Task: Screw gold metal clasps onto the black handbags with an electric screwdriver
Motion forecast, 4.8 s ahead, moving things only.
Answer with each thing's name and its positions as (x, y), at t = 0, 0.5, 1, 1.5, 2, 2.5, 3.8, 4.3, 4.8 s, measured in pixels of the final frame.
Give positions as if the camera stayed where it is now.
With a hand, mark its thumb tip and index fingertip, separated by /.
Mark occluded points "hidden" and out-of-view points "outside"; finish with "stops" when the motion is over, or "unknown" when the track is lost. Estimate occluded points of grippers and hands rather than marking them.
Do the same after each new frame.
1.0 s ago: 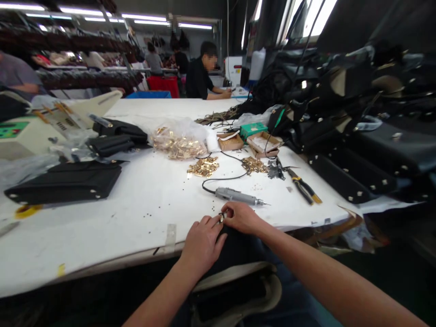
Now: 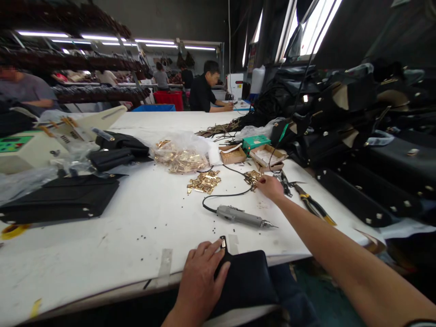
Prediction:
black handbag with beige-lined flap: (238, 291) (240, 314) (238, 313) (236, 314) (236, 314) (236, 311) (237, 300) (242, 303) (240, 301)
grey electric screwdriver: (243, 217) (243, 217) (243, 217) (243, 217) (243, 217) (243, 217) (243, 217) (243, 217) (240, 202)
gold clasp backing plate: hidden (236, 232) (229, 241) (224, 244) (224, 245) (223, 243) (225, 243) (223, 238) (225, 241)
left hand: (224, 262)/(228, 252) (229, 266)/(229, 255) (227, 262)/(229, 256) (226, 260)/(223, 244) (226, 261)/(229, 251) (225, 260)/(229, 250) (224, 258)/(224, 238) (224, 259)/(229, 245) (227, 262)/(231, 249)
right hand: (257, 183)/(259, 185) (238, 229)/(237, 228) (230, 239)/(228, 239) (224, 239)/(221, 243) (224, 238)/(222, 240) (227, 238)/(225, 239) (227, 236)/(225, 239) (228, 232)/(226, 232) (243, 208)/(241, 203)

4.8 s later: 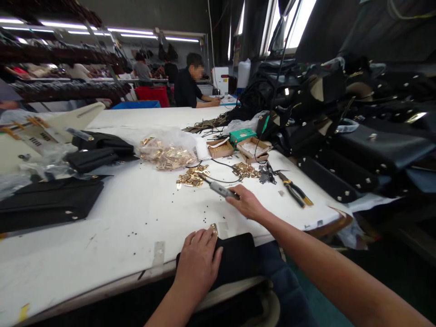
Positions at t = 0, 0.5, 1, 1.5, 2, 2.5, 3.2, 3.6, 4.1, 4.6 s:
black handbag with beige-lined flap: (228, 277) (231, 274) (231, 273) (230, 286) (229, 289) stops
grey electric screwdriver: (226, 192) (270, 166) (264, 162) (245, 185) (229, 198) (229, 199) (229, 200) (230, 200) (228, 191) (225, 192)
right hand: (229, 197)/(228, 193) (257, 162)/(263, 166) (252, 160)/(257, 165) (235, 180)/(238, 186) (217, 197)/(221, 202) (216, 198)/(221, 202) (218, 196)/(223, 202) (218, 197)/(223, 203) (215, 187)/(220, 193) (210, 191)/(216, 196)

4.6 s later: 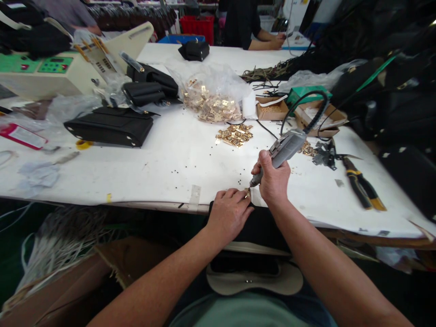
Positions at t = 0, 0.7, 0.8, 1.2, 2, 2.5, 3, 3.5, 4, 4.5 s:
black handbag with beige-lined flap: (252, 244) (253, 245) (252, 245) (252, 245) (256, 237) (258, 237) (255, 239) (253, 245) stops
grey electric screwdriver: (279, 157) (264, 159) (263, 159) (260, 154) (359, 141) (342, 134) (347, 135) (291, 168) stops
right hand: (261, 151)/(262, 160) (242, 165)/(248, 176) (242, 167)/(247, 177) (239, 159)/(247, 172) (339, 131)/(339, 141) (328, 124)/(324, 133) (330, 123)/(327, 135) (289, 153)/(283, 165) (285, 154)/(282, 167) (283, 156)/(278, 167)

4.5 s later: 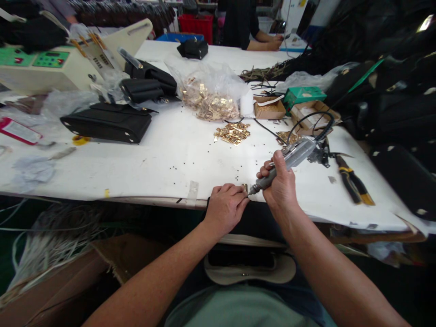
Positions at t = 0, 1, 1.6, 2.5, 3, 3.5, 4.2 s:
black handbag with beige-lined flap: (249, 237) (249, 236) (249, 236) (248, 236) (250, 241) (249, 232) (249, 221)
grey electric screwdriver: (283, 163) (283, 165) (285, 165) (282, 161) (257, 168) (245, 178) (246, 177)
left hand: (248, 200)/(249, 195) (249, 201)/(250, 195) (250, 201)/(251, 195) (247, 202)/(244, 181) (245, 202)/(245, 190) (234, 200)/(238, 186) (243, 205)/(244, 192)
right hand: (278, 151)/(274, 162) (278, 152)/(274, 163) (278, 153)/(274, 164) (266, 153)/(265, 164) (237, 171)/(246, 181) (228, 180)/(238, 184) (228, 177)/(240, 183)

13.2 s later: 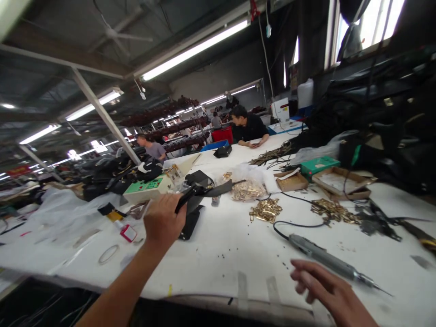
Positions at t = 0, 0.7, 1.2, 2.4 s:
black handbag with strap tab: (187, 200) outside outside (315, 320)
left hand: (183, 201)/(183, 199) outside outside (306, 299)/(307, 295)
right hand: (301, 270)/(290, 265) outside outside (271, 211)/(270, 213)

